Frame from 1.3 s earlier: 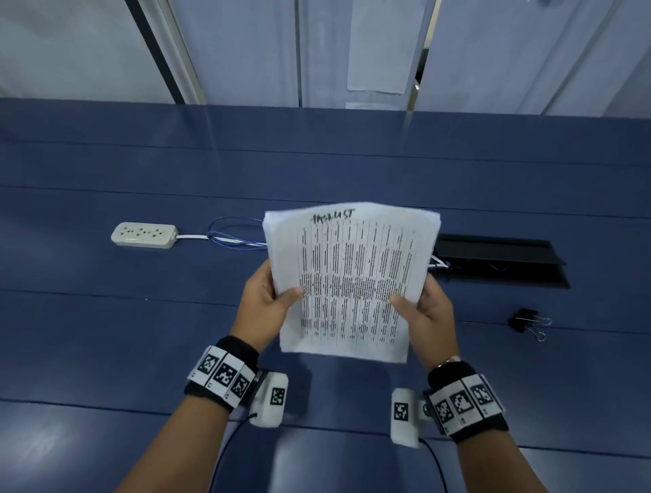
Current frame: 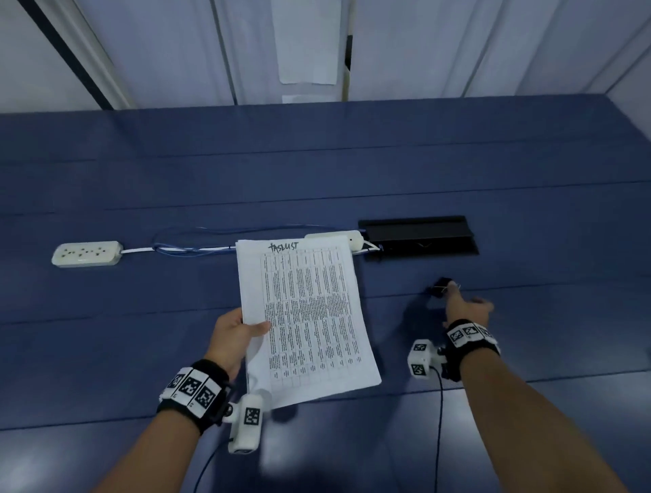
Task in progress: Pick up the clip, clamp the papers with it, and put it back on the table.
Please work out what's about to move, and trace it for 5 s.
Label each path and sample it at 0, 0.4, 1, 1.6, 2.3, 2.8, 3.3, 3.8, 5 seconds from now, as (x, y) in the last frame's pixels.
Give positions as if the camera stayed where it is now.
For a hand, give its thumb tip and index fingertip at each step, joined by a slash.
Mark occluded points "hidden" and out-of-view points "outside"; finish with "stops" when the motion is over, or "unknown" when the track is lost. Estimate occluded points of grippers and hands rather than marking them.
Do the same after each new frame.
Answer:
stack of printed white papers: (306, 317) (325, 314) (308, 327) (257, 340) (267, 360) (284, 369) stops
black binder clip: (440, 288) (437, 289) (398, 259) (329, 271) (295, 293) (298, 285) (302, 281) (299, 277) (311, 276)
left hand: (270, 327)/(270, 310) (290, 322)/(291, 304) (271, 327)/(275, 310) (214, 334)/(220, 322) (219, 348)/(220, 343) (234, 353)/(237, 341) (233, 351)/(238, 336) (233, 351)/(236, 334) (234, 342)/(239, 324)
right hand: (451, 285)/(467, 300) (445, 286)/(445, 293) (401, 258)/(429, 245) (340, 276)/(362, 268) (313, 283)/(343, 260) (309, 271)/(335, 239) (294, 251)/(306, 258) (297, 274)/(298, 265) (298, 299)/(306, 286)

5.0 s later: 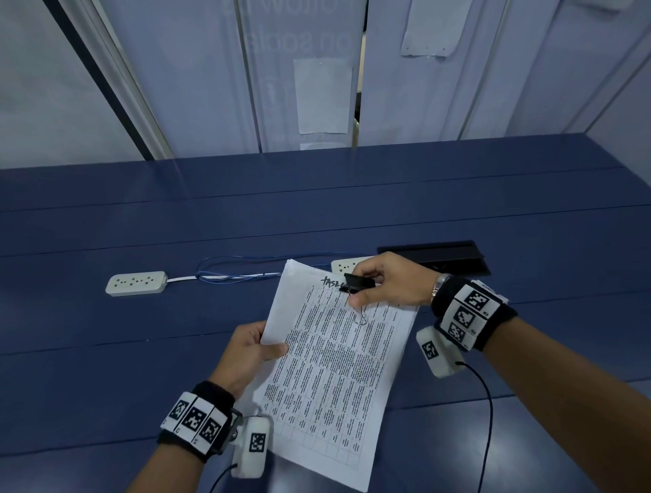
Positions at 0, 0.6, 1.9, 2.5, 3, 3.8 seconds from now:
stack of printed white papers: (335, 368) (344, 369) (323, 370) (298, 366) (286, 354) (264, 336)
black binder clip: (357, 285) (367, 287) (338, 295) (291, 309) (284, 299) (262, 286)
left hand: (288, 348)/(292, 332) (293, 349)/(298, 333) (283, 359)/(287, 344) (267, 374)/(240, 348) (263, 427)/(244, 379) (237, 396)/(222, 363)
right hand: (349, 303)/(352, 294) (350, 314)/(354, 293) (350, 290)/(363, 288) (345, 412)/(351, 367) (318, 416)/(321, 363) (296, 395)/(303, 340)

